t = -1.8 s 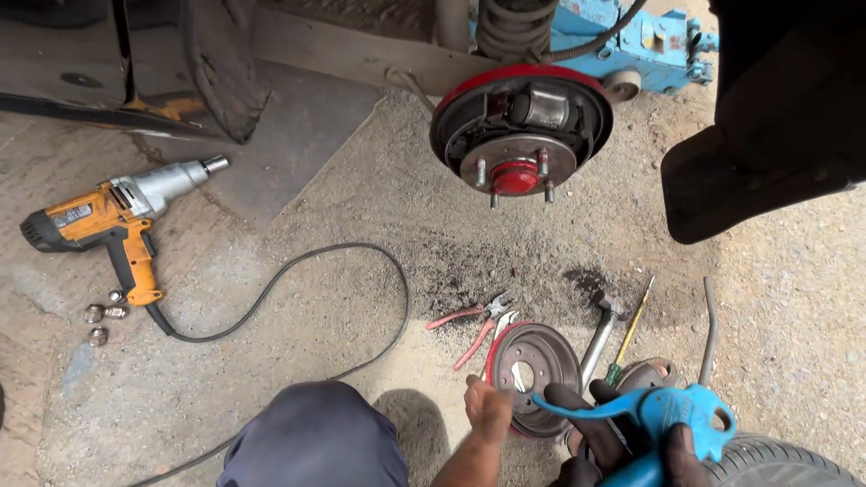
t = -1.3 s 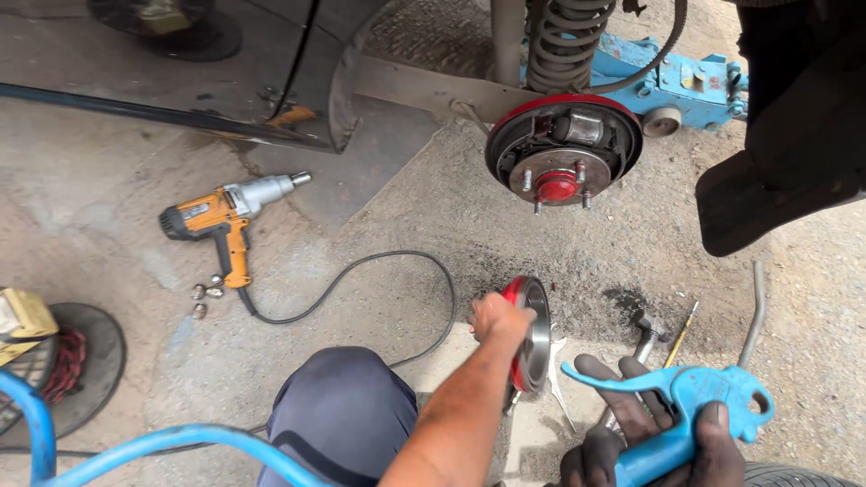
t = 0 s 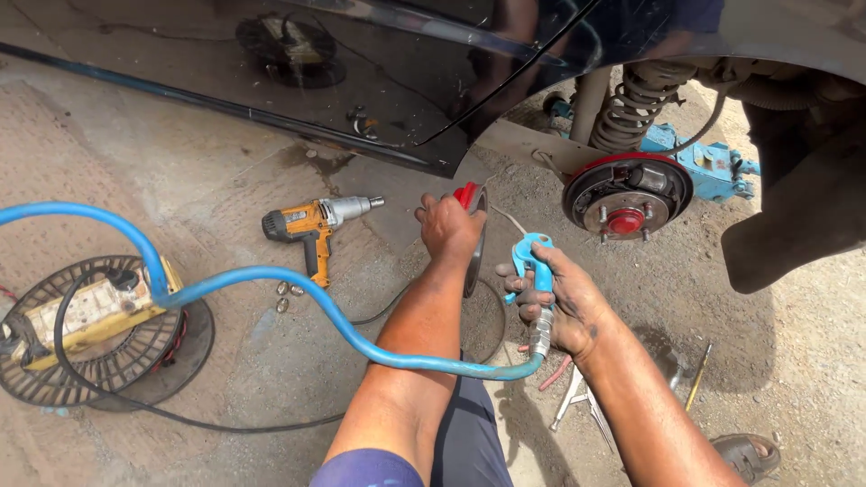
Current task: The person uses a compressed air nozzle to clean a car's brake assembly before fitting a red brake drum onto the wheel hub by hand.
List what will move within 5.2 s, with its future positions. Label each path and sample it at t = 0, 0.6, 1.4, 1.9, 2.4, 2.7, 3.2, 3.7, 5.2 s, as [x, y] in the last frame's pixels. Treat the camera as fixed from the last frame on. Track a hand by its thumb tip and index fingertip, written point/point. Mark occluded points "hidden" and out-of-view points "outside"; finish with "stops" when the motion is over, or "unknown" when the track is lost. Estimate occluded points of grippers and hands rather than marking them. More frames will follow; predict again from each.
red brake drum: [472, 233] [459, 198] [451, 195] [448, 194] [450, 196] [451, 196] [450, 192] [447, 194] [611, 399]
blue air blow gun with hose: [534, 268] [515, 310] [519, 287] [517, 334] [527, 328] [530, 289] [525, 322] [523, 318] [832, 377]
left hand: [484, 217]/[453, 208] [485, 211]/[459, 204] [482, 209]/[455, 203] [479, 206]/[450, 201] [482, 208]/[453, 206] [483, 210]/[455, 206] [482, 207]/[452, 203] [482, 205]/[451, 203] [601, 357]/[565, 339]
right hand: [540, 245]/[505, 273] [520, 290]/[495, 310] [528, 270]/[495, 288] [525, 318]/[495, 337] [531, 313]/[503, 332] [538, 269]/[509, 286] [529, 304]/[500, 324] [523, 305]/[500, 322] [831, 348]/[777, 326]

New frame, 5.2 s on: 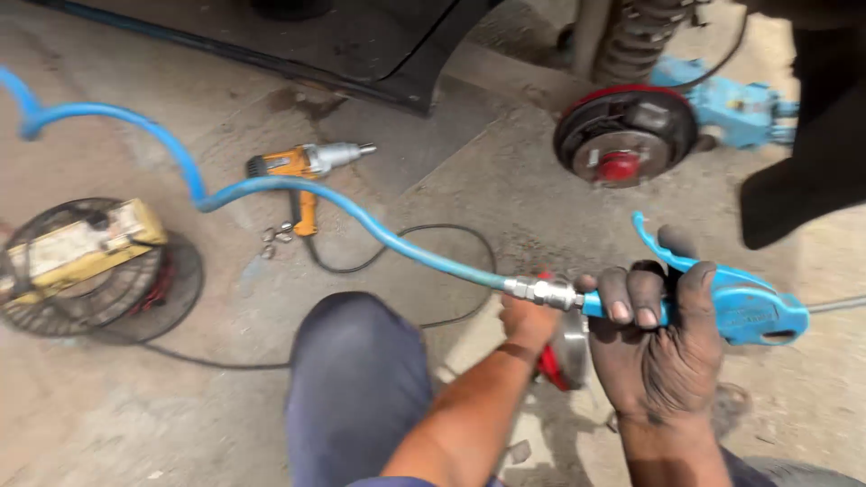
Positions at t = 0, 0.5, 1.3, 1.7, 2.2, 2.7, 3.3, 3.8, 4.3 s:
red brake drum: [563, 341] [565, 358] [501, 339] [501, 339] [501, 339] [501, 339] [528, 358] [554, 318] [685, 267]
blue air blow gun with hose: [717, 303] [572, 268] [463, 128] [417, 129] [418, 128] stops
left hand: [558, 300]/[525, 285] [535, 327]/[522, 332] [422, 174]/[396, 120] [377, 143]/[367, 116] [386, 136]/[368, 102] [482, 244]/[485, 242] [497, 348]/[482, 332] [515, 292]/[498, 288] [598, 201]/[587, 220]
right hand: [722, 272]/[669, 252] [556, 248]/[524, 234] [450, 108]/[439, 119] [439, 105]/[427, 126] [434, 115]/[422, 127] [594, 307]/[605, 316] [560, 365]/[554, 361] [584, 326]/[586, 335] [718, 272]/[677, 248]

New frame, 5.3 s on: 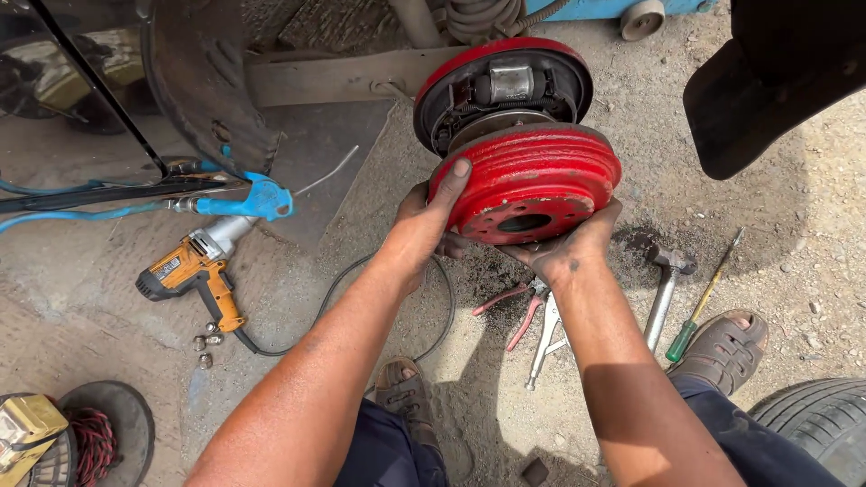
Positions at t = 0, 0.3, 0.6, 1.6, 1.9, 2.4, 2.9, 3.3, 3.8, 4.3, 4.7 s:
red brake drum: [528, 185] [522, 182] [511, 198] [510, 174] [504, 144] [503, 132] [504, 127] [508, 126] [505, 127] stops
left hand: [459, 167]/[457, 189] [489, 203]/[440, 178] [507, 235]/[424, 186] [498, 223]/[416, 154] [486, 188]/[404, 128] [472, 171]/[406, 130] [469, 166]/[402, 131] [474, 168]/[409, 132] [472, 168]/[406, 132] [466, 166]/[404, 130] [458, 164]/[407, 124]
right hand: [617, 198]/[548, 185] [591, 203]/[522, 193] [585, 213]/[518, 205] [595, 194]/[516, 168] [580, 175]/[504, 154] [582, 169]/[504, 149] [588, 156]/[510, 140] [587, 153]/[509, 135] [582, 155]/[506, 137] [602, 137]/[533, 135] [595, 128]/[541, 136]

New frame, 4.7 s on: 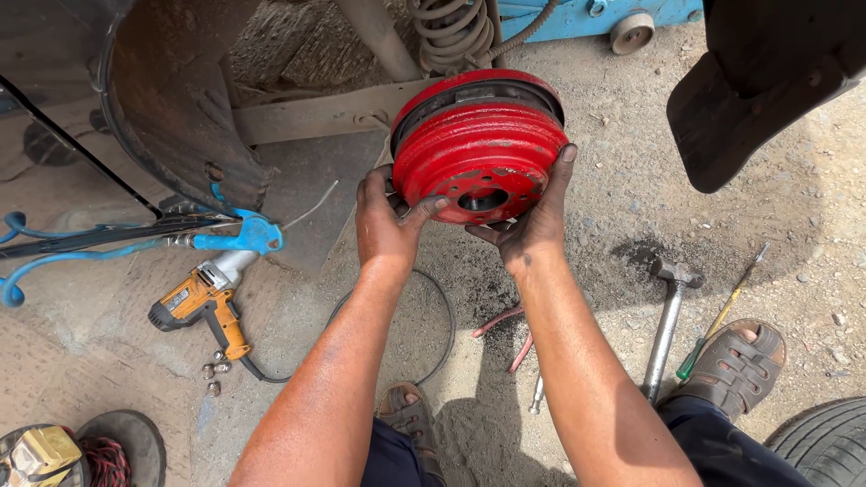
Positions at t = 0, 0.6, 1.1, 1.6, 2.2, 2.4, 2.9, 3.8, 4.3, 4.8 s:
red brake drum: [480, 162] [490, 159] [488, 163] [489, 164] [493, 193] [523, 261] [589, 307] [487, 216] [495, 177] [495, 173]
left hand: [447, 200]/[396, 166] [416, 159]/[400, 153] [455, 173]/[398, 175] [460, 169]/[405, 172] [466, 212]/[406, 206] [499, 274]/[442, 252] [448, 198]/[495, 212] [426, 171]/[410, 207] [450, 161]/[434, 180] [435, 169]/[413, 179]
right hand: [579, 158]/[534, 163] [588, 170]/[525, 158] [586, 181]/[510, 167] [582, 181]/[516, 170] [584, 196]/[512, 190] [602, 253]/[530, 227] [626, 299]/[572, 281] [579, 227]/[500, 211] [592, 189]/[529, 185] [593, 180]/[539, 179]

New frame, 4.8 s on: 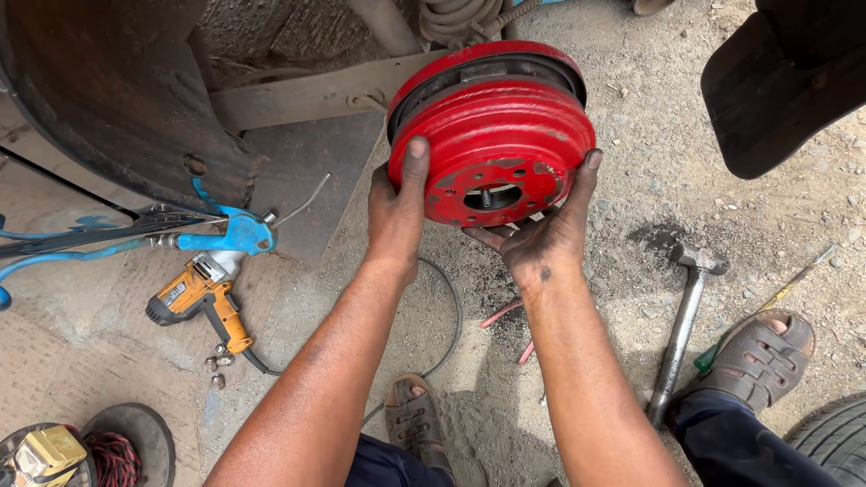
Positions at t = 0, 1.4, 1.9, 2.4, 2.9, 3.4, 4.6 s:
red brake drum: [492, 153] [520, 241] [522, 263] [499, 165] [498, 154] stops
left hand: [421, 151]/[402, 159] [466, 254]/[426, 223] [485, 275]/[432, 242] [427, 158]/[423, 177] [414, 153]/[423, 170] [407, 158]/[427, 166] [426, 145]/[420, 162]
right hand: [605, 163]/[545, 157] [632, 245]/[584, 220] [629, 258]/[570, 229] [618, 151]/[574, 154] [609, 136]/[574, 146] [602, 132]/[576, 145] [609, 132]/[555, 136]

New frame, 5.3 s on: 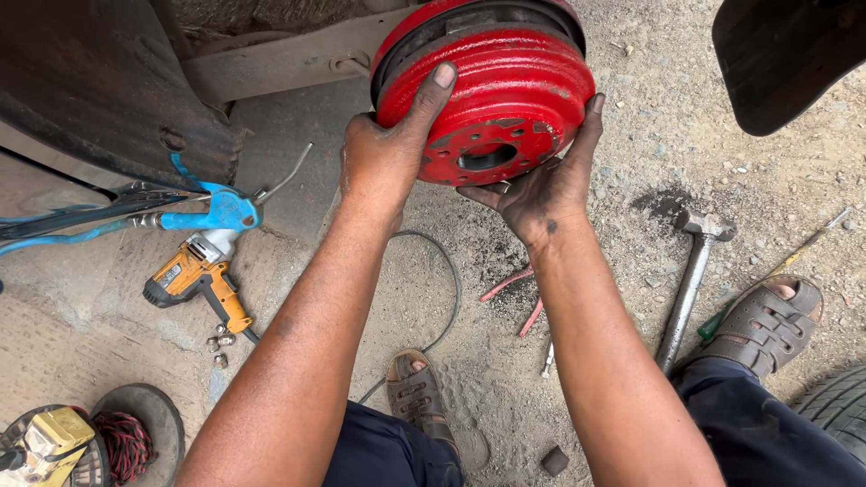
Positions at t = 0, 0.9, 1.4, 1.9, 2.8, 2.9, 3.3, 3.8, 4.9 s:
red brake drum: [486, 108] [482, 100] [476, 91] [490, 83] [488, 55] [489, 51] [503, 53] [471, 62] [503, 61]
left hand: [444, 87]/[409, 116] [437, 65]/[415, 100] [439, 49]/[303, 19] [412, 21]/[400, 20] [426, 8]/outside [503, 37]/[362, 37] [474, 125]/[511, 99] [379, 111]/[406, 112] [405, 129]/[416, 137]
right hand: [610, 104]/[526, 105] [604, 89]/[529, 77] [601, 85]/[553, 95] [680, 57]/[575, 37] [618, 20]/[562, 42] [617, 32]/[553, 47] [450, 36]/outside [543, 93]/[591, 68] outside/[656, 15]

